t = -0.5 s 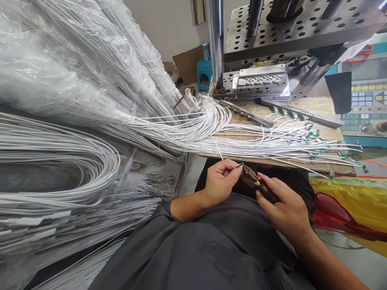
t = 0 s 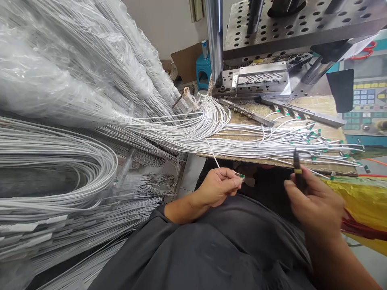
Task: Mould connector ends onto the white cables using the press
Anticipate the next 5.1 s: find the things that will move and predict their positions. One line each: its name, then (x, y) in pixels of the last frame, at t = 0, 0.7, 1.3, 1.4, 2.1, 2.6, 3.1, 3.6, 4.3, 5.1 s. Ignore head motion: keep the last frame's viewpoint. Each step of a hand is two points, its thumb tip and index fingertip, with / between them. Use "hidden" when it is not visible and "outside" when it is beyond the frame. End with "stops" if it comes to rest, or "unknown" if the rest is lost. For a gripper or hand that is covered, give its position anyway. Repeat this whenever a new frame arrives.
black-handled cutting pliers: (298, 172) (252, 181) (252, 181) (252, 182) (250, 187) (249, 188) outside outside outside hidden
single white cable: (217, 164) (218, 159) (218, 159) (218, 159) (215, 156) (216, 155) (233, 156) (296, 99) (289, 133) hidden
left hand: (243, 178)/(235, 180) (240, 171)/(235, 171) (241, 172)/(235, 173) (241, 172)/(234, 173) (236, 168)/(233, 168) (234, 170)/(233, 169) (266, 178)/(264, 165) (308, 99)/(290, 90) (289, 146)/(290, 136) (226, 178)/(236, 172)
right hand: (284, 182)/(291, 166) (255, 192)/(255, 171) (254, 191)/(253, 172) (253, 191)/(251, 173) (248, 197)/(243, 183) (245, 203)/(238, 189) outside outside outside unknown

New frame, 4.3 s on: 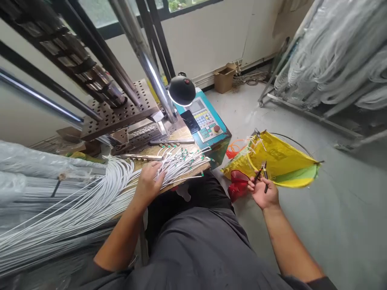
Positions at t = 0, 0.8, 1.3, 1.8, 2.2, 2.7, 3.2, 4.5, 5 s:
black-handled cutting pliers: (262, 174) hidden hidden (186, 94) stops
plain metal mould bar: (139, 157) (139, 157) (139, 157) (139, 157) (139, 157) (147, 156) (141, 150) (135, 149) (135, 149)
left hand: (166, 172)/(165, 165) (153, 217)/(156, 207) unknown

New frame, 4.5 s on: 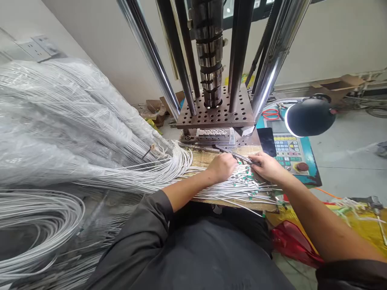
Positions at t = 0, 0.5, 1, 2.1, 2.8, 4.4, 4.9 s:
left hand: (236, 164)/(234, 166) (244, 168)/(241, 170) (244, 169)/(241, 173) (246, 168)/(243, 171) (223, 158)/(223, 151) (213, 128)/(212, 128) (211, 129)/(209, 128)

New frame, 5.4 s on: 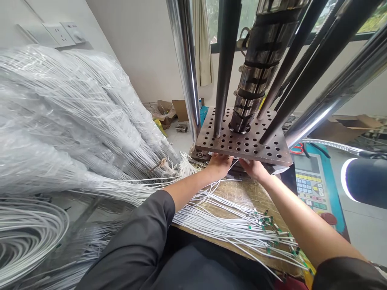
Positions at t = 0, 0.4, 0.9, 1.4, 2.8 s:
left hand: (229, 163)/(232, 159) (222, 160)/(224, 160) (218, 157)/(221, 155) (215, 160)/(218, 158) (223, 161)/(225, 162)

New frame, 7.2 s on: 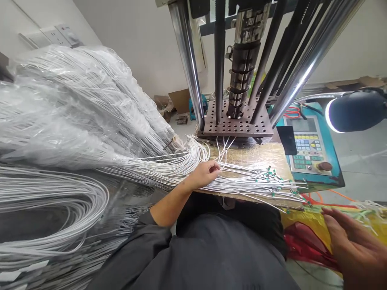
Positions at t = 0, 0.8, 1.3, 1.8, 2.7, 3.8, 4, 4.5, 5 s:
small bunch of white cables: hidden hidden hidden hidden (232, 180) (236, 164) (235, 166) (234, 149) (240, 173)
left hand: (221, 171)/(220, 172) (245, 173)/(245, 171) (244, 177)/(245, 171) (222, 174)/(221, 163) (225, 184)/(226, 182) (234, 167)/(228, 171) (232, 166)/(227, 170) (240, 161)/(231, 164) (235, 173)/(229, 177)
right hand: (325, 216)/(332, 208) (283, 182)/(281, 172) (259, 177)/(256, 166) (239, 174)/(234, 175) (253, 191)/(248, 183) (256, 185)/(246, 167) (242, 174)/(252, 155) (234, 177)/(242, 158) (253, 183)/(260, 158)

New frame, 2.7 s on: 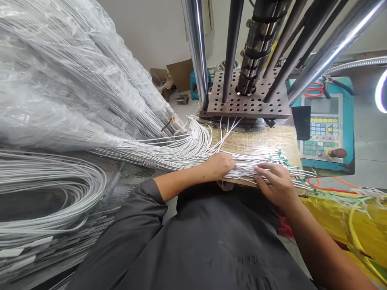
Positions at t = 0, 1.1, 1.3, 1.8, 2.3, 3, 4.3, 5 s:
small bunch of white cables: (236, 165) (245, 150) (243, 151) (244, 132) (247, 159) (277, 166) (310, 175) (279, 184)
left hand: (228, 170)/(229, 167) (243, 153)/(235, 156) (241, 152)/(234, 155) (250, 146)/(238, 149) (243, 160)/(235, 163) (267, 170)/(253, 174) (320, 184)/(298, 185) (294, 187)/(276, 195)
right hand: (258, 177)/(254, 170) (266, 173)/(254, 153) (250, 161)/(262, 139) (240, 162)/(249, 142) (262, 171)/(273, 142) (350, 160)/(318, 160) (359, 164)/(334, 157) (289, 171)/(279, 162)

